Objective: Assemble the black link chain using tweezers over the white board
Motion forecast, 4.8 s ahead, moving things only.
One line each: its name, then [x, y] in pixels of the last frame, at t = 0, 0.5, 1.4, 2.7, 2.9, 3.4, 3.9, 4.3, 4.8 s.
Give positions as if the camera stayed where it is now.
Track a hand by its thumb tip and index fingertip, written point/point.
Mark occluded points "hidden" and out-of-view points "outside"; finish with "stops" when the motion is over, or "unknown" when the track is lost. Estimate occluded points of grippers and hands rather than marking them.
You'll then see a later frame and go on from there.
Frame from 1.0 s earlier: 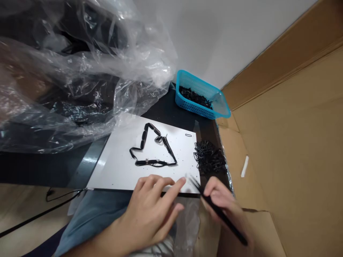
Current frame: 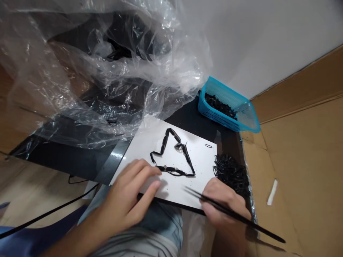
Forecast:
black tweezers: [233, 213] [200, 205] [203, 151] [200, 187] [235, 219] outside outside [192, 223] [202, 245]
short black link piece: hidden hidden hidden [168, 210] [156, 215] [152, 228] [152, 220] [153, 230] [154, 225]
left hand: [159, 182]/[162, 180] [155, 173]/[156, 177] [158, 178]/[157, 171] [165, 211]/[174, 204] [156, 213]/[157, 214] [152, 226]/[154, 229] [149, 220]/[154, 225] [155, 225]/[156, 233] [155, 222]/[158, 229]
right hand: [198, 201]/[198, 204] [184, 194]/[184, 198] [190, 151]/[193, 154] [195, 188]/[199, 194] [216, 217]/[218, 217] outside outside [188, 218]/[188, 233] unknown

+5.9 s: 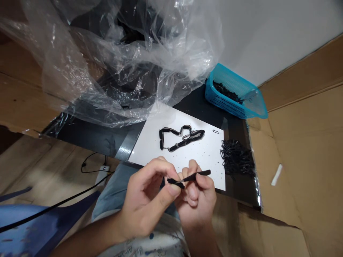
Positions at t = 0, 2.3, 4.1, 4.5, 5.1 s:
black tweezers: [196, 176] [225, 206] hidden hidden hidden
short black link piece: [176, 183] [177, 175] [181, 178] [179, 181] [179, 182]
left hand: [186, 182]/[181, 186] [176, 175]/[178, 176] [181, 178]/[183, 179] [177, 181]/[182, 181] [176, 182]/[182, 181]
right hand: [196, 174]/[196, 186] [207, 198]/[203, 201] unknown

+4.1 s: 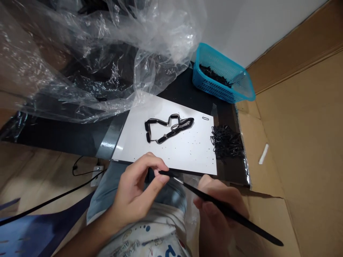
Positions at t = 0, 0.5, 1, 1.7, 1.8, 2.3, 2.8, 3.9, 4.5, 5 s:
black tweezers: hidden hidden hidden [197, 184] [202, 183] [200, 181] [209, 174] [173, 149] stops
short black link piece: [166, 173] [163, 175] [163, 177] [166, 182] [166, 181] [157, 165] [163, 170] hidden hidden hidden
left hand: [166, 172]/[167, 173] [162, 176]/[166, 176] [162, 177]/[166, 175] [167, 181]/[167, 185] [167, 181]/[167, 183] [154, 164]/[158, 164] [165, 170]/[164, 171] [161, 165]/[164, 170] [154, 159]/[159, 179] [132, 157]/[142, 159]

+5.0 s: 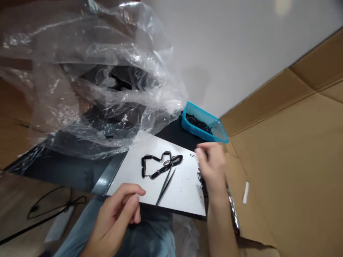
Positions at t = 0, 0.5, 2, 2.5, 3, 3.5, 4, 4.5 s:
black tweezers: [165, 186] [165, 186] [183, 217] [169, 211] [173, 211] [171, 209] [174, 199] [172, 186]
left hand: [136, 191]/[142, 193] [139, 181]/[147, 174] [142, 215]/[150, 206] [131, 194]/[141, 180] [139, 188]/[143, 189] [139, 190]/[143, 190] [140, 190]/[143, 192] [142, 193]/[147, 194]
right hand: [199, 149]/[197, 149] [157, 173]/[157, 177] [157, 213]/[157, 218] [156, 201]/[155, 205] [160, 205]/[158, 206] [159, 203]/[159, 210] [159, 198]/[160, 208] [166, 193]/[166, 202]

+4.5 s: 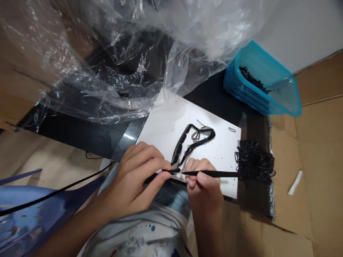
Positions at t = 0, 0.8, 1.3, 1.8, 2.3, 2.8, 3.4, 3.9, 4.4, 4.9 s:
black tweezers: [210, 173] [234, 173] [233, 188] [231, 203] [229, 184] [226, 191] [219, 183] [236, 223] [238, 223] [241, 218]
left hand: [164, 169]/[170, 172] [182, 170]/[178, 184] [182, 169]/[177, 183] [181, 171]/[175, 183] [184, 173]/[177, 186] [182, 171]/[178, 183] [187, 178]/[182, 186] [180, 173]/[179, 184] [181, 173]/[179, 182] [179, 179]/[178, 190]
right hand: [196, 175]/[195, 185] [235, 171]/[232, 185] unknown

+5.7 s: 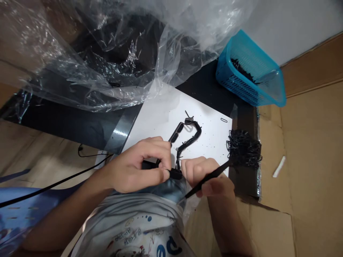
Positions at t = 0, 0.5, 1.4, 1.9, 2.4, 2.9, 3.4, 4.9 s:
black tweezers: [210, 176] [229, 201] [215, 192] [205, 174] [234, 185] [228, 182] [226, 191] [243, 206]
black link chain: [182, 143] [181, 144] [181, 144] [181, 144] [180, 143] [187, 134] [190, 133] [188, 139]
left hand: [167, 170]/[162, 182] [167, 169]/[161, 180] [165, 170]/[160, 181] [163, 167]/[158, 178] [164, 165]/[157, 177] [168, 147]/[165, 160] [194, 158]/[187, 163] [185, 150]/[185, 157]
right hand: [199, 197]/[200, 196] [206, 193]/[203, 191] [193, 185]/[194, 193] [196, 184]/[198, 193] [209, 166]/[210, 176] [212, 164]/[213, 171] [209, 172]/[209, 173] [213, 186]/[210, 193]

